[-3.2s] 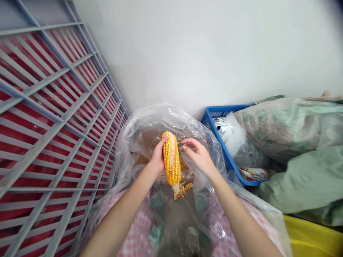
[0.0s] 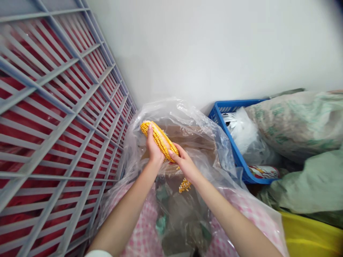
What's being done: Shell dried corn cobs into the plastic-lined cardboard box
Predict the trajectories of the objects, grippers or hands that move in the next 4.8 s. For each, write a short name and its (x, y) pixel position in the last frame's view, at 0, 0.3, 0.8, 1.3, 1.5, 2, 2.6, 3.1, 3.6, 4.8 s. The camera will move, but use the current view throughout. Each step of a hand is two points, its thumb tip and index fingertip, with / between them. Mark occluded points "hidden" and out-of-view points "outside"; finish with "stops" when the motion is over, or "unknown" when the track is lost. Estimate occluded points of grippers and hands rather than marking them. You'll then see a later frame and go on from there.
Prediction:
dried yellow corn cob: (162, 141) (162, 141) (162, 140) (161, 141) (161, 140) (164, 142) (165, 141) (165, 141) (165, 142) (155, 136)
left hand: (149, 127)/(156, 128) (152, 127)/(158, 127) (151, 125)/(157, 127) (149, 125)/(156, 127) (151, 125)/(158, 127) (157, 125)/(161, 128) (159, 124)/(162, 127) (158, 124)/(161, 129) (158, 124)/(162, 128) (147, 118)/(153, 119)
right hand: (169, 151)/(167, 144) (170, 149)/(168, 143) (171, 153)/(169, 141) (170, 151)/(167, 141) (171, 151)/(168, 143) (173, 150)/(170, 142) (176, 151)/(172, 149) (178, 145)/(176, 144) (178, 142)/(178, 143) (189, 139)/(186, 142)

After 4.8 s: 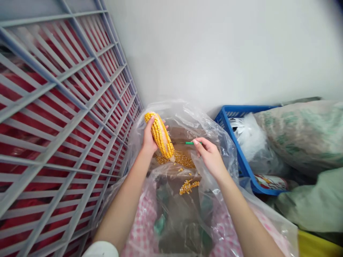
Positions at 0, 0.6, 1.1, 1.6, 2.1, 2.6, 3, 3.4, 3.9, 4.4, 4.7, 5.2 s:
dried yellow corn cob: (160, 136) (160, 135) (170, 144) (171, 145) (166, 141) (163, 140) (166, 143) (166, 142) stops
small green-handled screwdriver: (189, 143) (187, 150) (186, 155) (191, 154) (199, 150) (189, 153) (189, 155) (190, 154) (195, 149) (191, 150) (194, 150) (187, 150)
left hand: (154, 118)/(159, 119) (156, 118)/(159, 120) (170, 125)/(170, 129) (164, 125)/(170, 132) (155, 123)/(162, 128) (152, 123)/(159, 127) (155, 127)/(162, 131) unknown
right hand: (195, 141)/(191, 144) (187, 150)/(184, 150) (185, 148)/(190, 159) (193, 147)/(195, 160) (199, 142)/(201, 156) (191, 146)/(194, 159) (193, 148)/(193, 161) (196, 146)/(194, 160) (196, 142)/(198, 156) (194, 143)/(199, 157) (196, 142)/(199, 156) (190, 144)/(194, 157)

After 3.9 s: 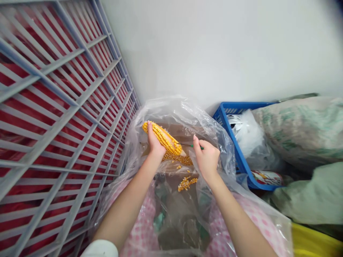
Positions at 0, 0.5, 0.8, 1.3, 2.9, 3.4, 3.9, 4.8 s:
dried yellow corn cob: (163, 138) (163, 137) (163, 137) (162, 138) (170, 142) (182, 137) (189, 135) (207, 133)
small green-handled screwdriver: (193, 147) (189, 147) (192, 147) (184, 148) (185, 135) (201, 133) (201, 141) hidden
left hand: (148, 123)/(157, 126) (147, 122)/(156, 124) (146, 123)/(155, 124) (147, 121)/(155, 124) (162, 129)/(164, 130) (174, 131)/(177, 130) (180, 134)/(185, 142) (199, 148)/(197, 135)
right hand: (194, 139)/(196, 154) (192, 141)/(197, 154) (194, 140)/(197, 154) (188, 142)/(192, 155) (188, 137)/(183, 143) (200, 138)/(195, 145) (202, 142)/(195, 147) (218, 137)/(210, 138)

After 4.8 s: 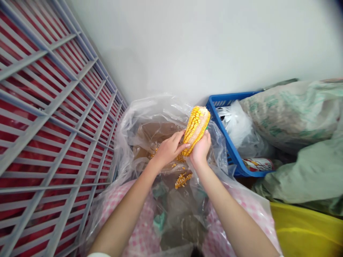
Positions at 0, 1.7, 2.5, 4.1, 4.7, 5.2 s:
dried yellow corn cob: (195, 129) (196, 131) (179, 140) (170, 143) (174, 148) (175, 151)
small green-handled screwdriver: hidden (209, 126) (192, 127) hidden hidden hidden
left hand: (188, 145)/(186, 132) (186, 151)/(188, 150) (172, 130)/(175, 124) (159, 124)/(167, 127) (164, 124)/(180, 131) (173, 128)/(183, 132)
right hand: (206, 132)/(199, 134) (209, 130)/(202, 136) (194, 131)/(190, 140) unknown

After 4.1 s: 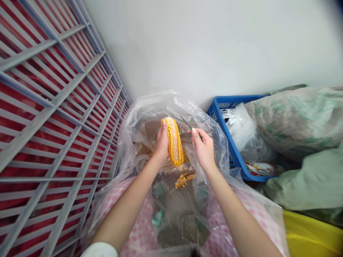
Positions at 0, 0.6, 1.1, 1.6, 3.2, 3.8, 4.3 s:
dried yellow corn cob: (174, 141) (178, 147) (179, 150) (179, 155) (177, 151) (176, 152) (174, 147)
left hand: (164, 122)/(172, 126) (169, 122)/(184, 130) (178, 127)/(187, 132) (181, 129)/(191, 136) (171, 127)/(180, 133) (169, 127)/(179, 134) (165, 126)/(175, 130)

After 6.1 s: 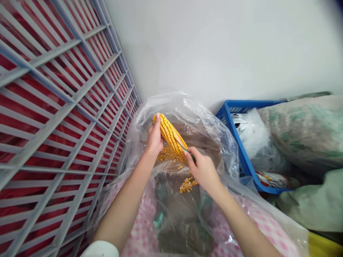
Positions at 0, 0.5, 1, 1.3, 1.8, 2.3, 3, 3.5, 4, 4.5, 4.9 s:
small green-handled screwdriver: (188, 151) (184, 154) (185, 151) (181, 151) (180, 154) (183, 151) (182, 153) (183, 153) (184, 152) (186, 147) (182, 151)
left hand: (159, 114)/(165, 120) (166, 119)/(163, 123) (159, 116)/(163, 122) (156, 115)/(159, 120) (159, 115)/(160, 119) (156, 115)/(160, 121) (160, 116)/(166, 121) (164, 118)/(168, 124) (161, 117)/(167, 125) (154, 118)/(164, 124) (154, 117)/(161, 122)
right hand: (186, 153)/(185, 155) (185, 158)/(185, 166) (184, 153)/(183, 162) (183, 156)/(183, 162) (180, 160)/(182, 163) (184, 155)/(184, 157) (184, 158)/(187, 163) (185, 155)/(189, 164) (187, 152)/(190, 162) (188, 149)/(191, 158) (184, 152)/(187, 161)

